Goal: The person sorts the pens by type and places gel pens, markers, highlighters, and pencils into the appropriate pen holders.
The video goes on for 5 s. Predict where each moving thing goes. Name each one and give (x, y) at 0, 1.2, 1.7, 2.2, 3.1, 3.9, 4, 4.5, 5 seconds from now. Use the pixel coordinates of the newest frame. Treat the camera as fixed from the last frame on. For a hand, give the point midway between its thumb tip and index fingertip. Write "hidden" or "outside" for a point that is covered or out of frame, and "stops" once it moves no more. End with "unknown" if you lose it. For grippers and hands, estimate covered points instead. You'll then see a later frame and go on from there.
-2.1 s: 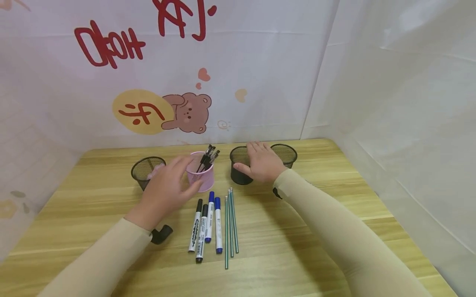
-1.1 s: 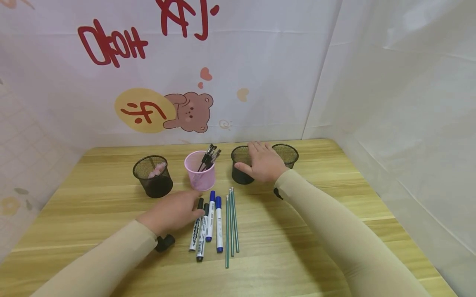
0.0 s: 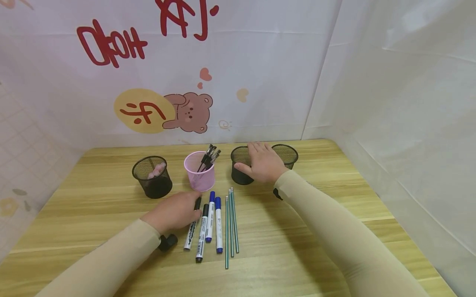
white marker with black cap: (193, 224) (195, 212) (204, 198) (211, 184) (210, 150) (219, 150) (220, 151) (225, 154) (240, 161)
left hand: (201, 205) (202, 191) (204, 177) (205, 164) (194, 141) (206, 144) (207, 145) (212, 146) (215, 148)

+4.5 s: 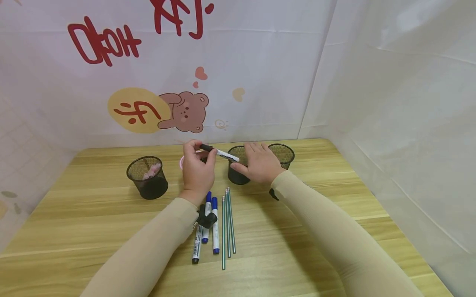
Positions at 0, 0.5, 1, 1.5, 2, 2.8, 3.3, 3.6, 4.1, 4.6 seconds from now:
white marker with black cap: (221, 153) (237, 161) stops
white marker with black cap: (199, 236) (199, 236) (199, 236) (199, 236) (199, 236) (198, 234) (188, 231) (186, 230) (186, 229) (189, 222)
left hand: (208, 146) (211, 147) (210, 152) (207, 170) (204, 201) (204, 215) (200, 212) (200, 212) (199, 210) (200, 200)

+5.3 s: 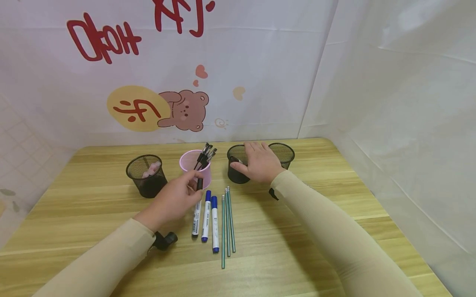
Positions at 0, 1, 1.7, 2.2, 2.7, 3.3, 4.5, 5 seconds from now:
white marker with black cap: (198, 208) (206, 190) (206, 168) (201, 156) (203, 148) (212, 150) (235, 158) (235, 158)
left hand: (202, 186) (200, 172) (192, 157) (185, 148) (188, 145) (199, 145) (210, 150) (209, 152)

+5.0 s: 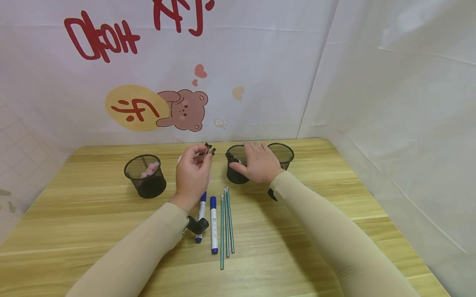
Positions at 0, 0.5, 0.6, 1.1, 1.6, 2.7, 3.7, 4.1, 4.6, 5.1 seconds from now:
left hand: (208, 152) (207, 155) (208, 157) (207, 173) (205, 188) (206, 200) (206, 202) (205, 202) (205, 198) (205, 194)

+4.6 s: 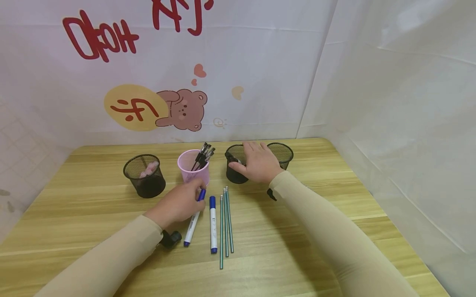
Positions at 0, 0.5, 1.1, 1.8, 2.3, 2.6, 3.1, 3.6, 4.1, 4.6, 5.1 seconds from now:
white marker with blue cap: (195, 218) (196, 215) (198, 209) (204, 199) (209, 185) (209, 176) (206, 162) (207, 154) (209, 152) (213, 153) (219, 154)
left hand: (204, 197) (204, 194) (205, 188) (205, 177) (201, 168) (199, 162) (190, 153) (189, 148) (193, 148) (199, 149) (205, 150)

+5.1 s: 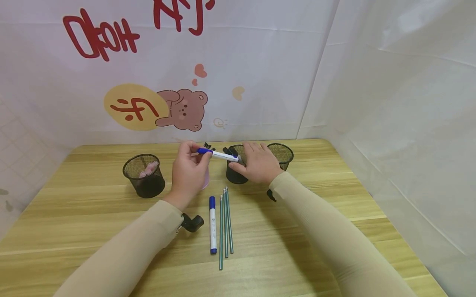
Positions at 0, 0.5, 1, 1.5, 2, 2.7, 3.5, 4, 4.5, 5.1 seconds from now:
white marker with blue cap: (219, 154) (223, 156) (228, 158) (236, 160) stops
left hand: (205, 150) (209, 151) (212, 151) (212, 153) (212, 157) (213, 179) (210, 199) (215, 203) stops

